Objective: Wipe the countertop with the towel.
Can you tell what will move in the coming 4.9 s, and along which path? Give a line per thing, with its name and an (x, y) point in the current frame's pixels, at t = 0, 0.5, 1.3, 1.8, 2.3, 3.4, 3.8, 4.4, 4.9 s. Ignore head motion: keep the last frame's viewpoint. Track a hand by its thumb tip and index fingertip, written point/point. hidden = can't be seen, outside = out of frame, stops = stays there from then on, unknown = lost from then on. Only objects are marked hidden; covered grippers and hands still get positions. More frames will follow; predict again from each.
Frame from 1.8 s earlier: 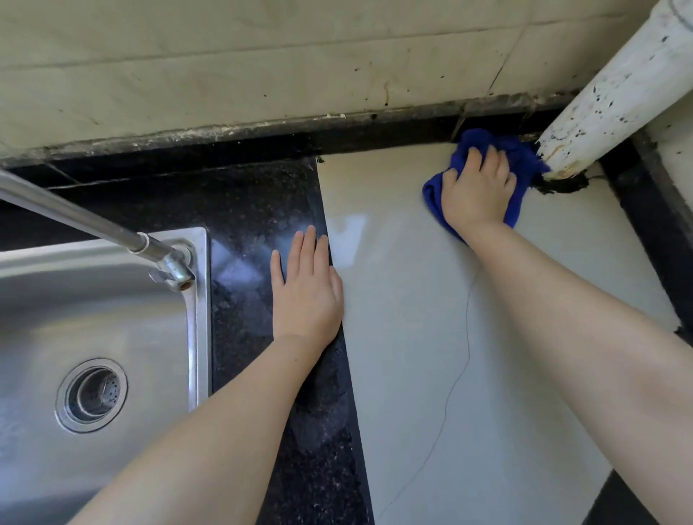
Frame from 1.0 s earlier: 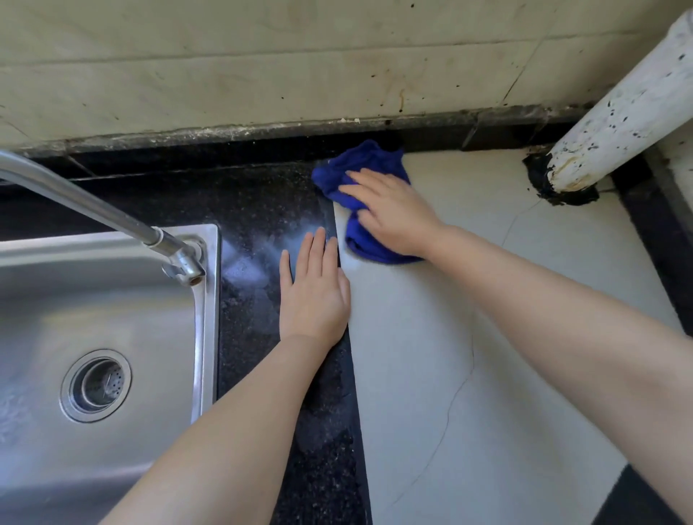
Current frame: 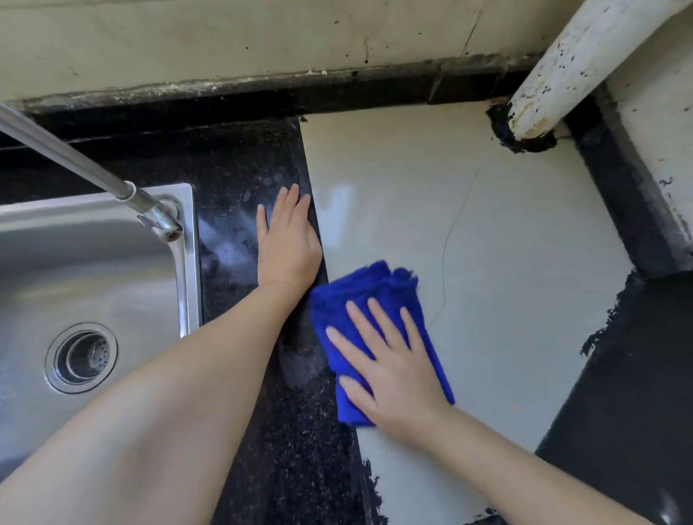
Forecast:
blue towel: (379, 340) (408, 309) (542, 454) (619, 400) outside outside outside outside outside
left hand: (297, 220)/(300, 189) (319, 244)/(322, 220) (484, 283)/(497, 256) (604, 290)/(607, 260) (616, 301)/(588, 267) (620, 301)/(591, 267) (599, 293)/(591, 265) stops
right hand: (344, 376)/(333, 329) (373, 329)/(369, 284) (518, 483)/(503, 428) (584, 394)/(596, 362) outside (676, 325)/(690, 296) outside (689, 419)/outside outside

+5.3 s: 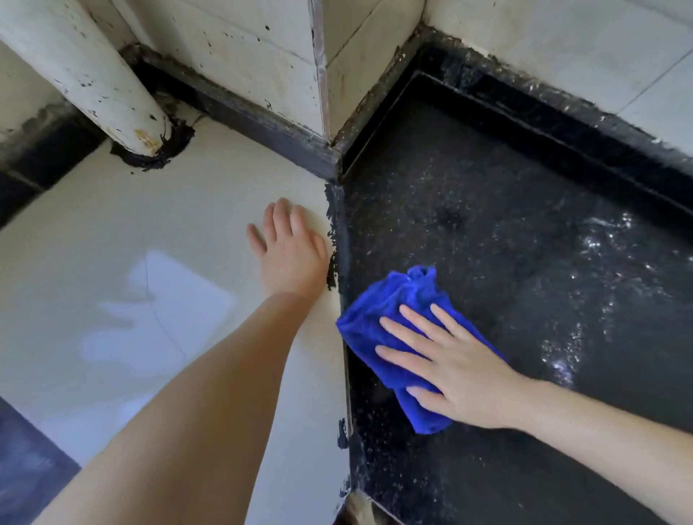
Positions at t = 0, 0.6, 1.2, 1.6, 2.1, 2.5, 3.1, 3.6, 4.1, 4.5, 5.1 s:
blue towel: (414, 343) (415, 464) (460, 503) (551, 365) (589, 312) (554, 392) (527, 261) outside outside (656, 402) (673, 449)
left hand: (306, 233)/(293, 211) (331, 419)/(328, 368) (340, 417)/(331, 376) (361, 420)/(356, 376) (468, 323)/(456, 288) (475, 324)/(447, 282) (478, 324)/(448, 291) (474, 332)/(479, 300) (548, 326)/(543, 299) (571, 320)/(550, 294) (558, 392)/(557, 360)
right hand: (411, 388)/(380, 348) (385, 514)/(371, 455) outside/(423, 487) (495, 368)/(512, 327) (579, 336)/(554, 297) (526, 423)/(505, 376) (499, 285)/(490, 243) outside outside (636, 427)/(623, 382) (660, 474)/(650, 425)

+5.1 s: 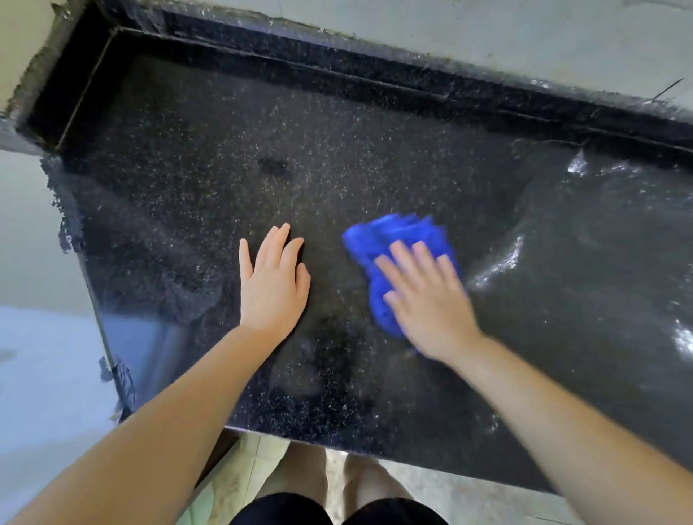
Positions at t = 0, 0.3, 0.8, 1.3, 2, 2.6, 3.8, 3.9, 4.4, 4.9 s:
blue towel: (402, 271) (470, 281) (535, 378) (461, 409) (598, 444) (649, 344) (589, 239) (615, 196) (496, 145) (612, 181)
left hand: (296, 262)/(294, 238) (297, 289)/(291, 257) (294, 294)/(294, 265) (239, 359)/(240, 328) (355, 367)/(364, 338) (485, 295)/(475, 263) (491, 203)/(485, 186) (482, 192)/(474, 172) (474, 195)/(467, 158) (477, 194)/(470, 164)
right hand: (393, 292)/(390, 261) (435, 294)/(449, 265) (495, 377)/(510, 346) (434, 432)/(440, 388) (569, 448)/(567, 411) (605, 353)/(597, 311) (557, 250)/(542, 223) (582, 195)/(581, 171) (468, 149)/(460, 122) (577, 170)/(588, 150)

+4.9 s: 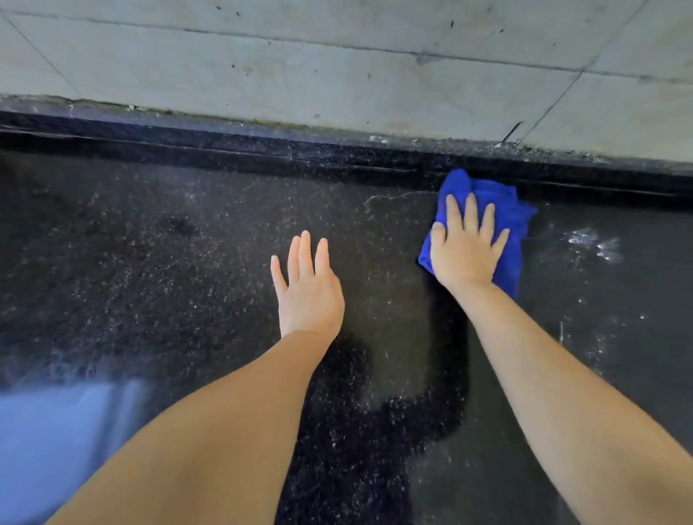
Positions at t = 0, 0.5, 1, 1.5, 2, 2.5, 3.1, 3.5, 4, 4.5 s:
blue towel: (476, 232) (529, 256) (534, 352) (572, 415) (581, 224) (591, 420) (646, 438) outside outside outside
left hand: (324, 267)/(317, 233) (327, 266)/(318, 234) (376, 302)/(382, 272) (482, 321)/(469, 291) (485, 317)/(469, 284) (483, 318)/(467, 286) (488, 317)/(471, 284) (485, 395)/(481, 363) (402, 489)/(395, 452) (401, 491)/(394, 453)
right hand: (439, 223)/(451, 197) (493, 248)/(507, 226) (504, 371)/(490, 332) (536, 442)/(517, 395) (557, 229)/(546, 203) (572, 457)/(542, 413) (608, 453)/(590, 406) (664, 387)/(669, 351) outside outside

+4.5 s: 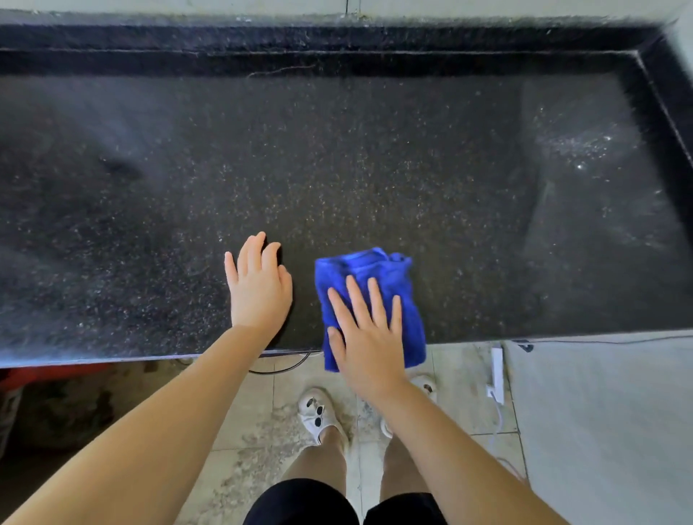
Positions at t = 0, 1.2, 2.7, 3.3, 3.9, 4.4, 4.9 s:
blue towel: (369, 308) (543, 129) (506, 83) (567, 89) (660, 145) outside (672, 263)
left hand: (275, 266)/(271, 246) (479, 177)/(468, 155) (455, 108)/(443, 91) (455, 107)/(445, 90) (529, 149)/(520, 132) (535, 162)/(531, 147) (536, 160)/(534, 143)
right hand: (334, 327)/(336, 298) (510, 135)/(511, 112) (488, 80)/(479, 70) (551, 94)/(537, 82) (639, 137)/(640, 120) (692, 279)/(687, 263) (640, 261)/(643, 235)

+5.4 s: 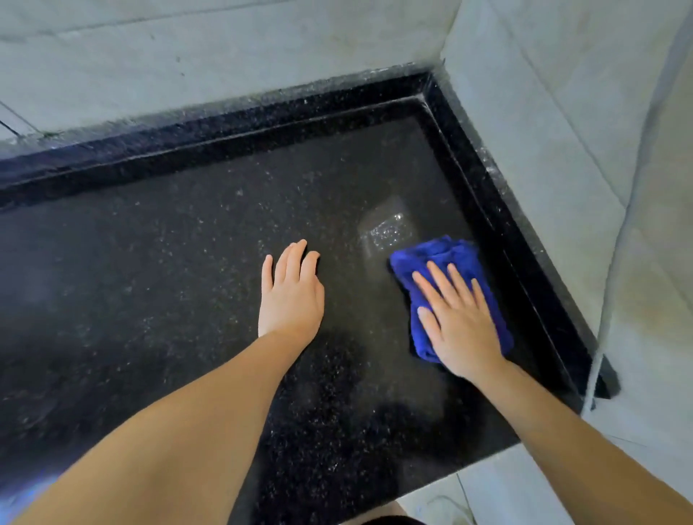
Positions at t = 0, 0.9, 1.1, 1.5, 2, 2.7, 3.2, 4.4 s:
blue towel: (449, 300) (387, 290) (492, 317) (304, 500) (345, 351) (235, 352) (180, 239) (191, 488)
left hand: (310, 272)/(310, 246) (299, 266)/(289, 236) (301, 269)/(296, 240) (208, 457)/(209, 420) (145, 419)/(143, 392) (103, 364)/(72, 347) (102, 363)/(69, 340) outside
right hand: (422, 309)/(418, 278) (362, 315)/(348, 282) (464, 336)/(456, 300) outside/(263, 500) (300, 367)/(308, 324) (213, 389)/(194, 354) (154, 266)/(139, 237) (142, 513)/(175, 446)

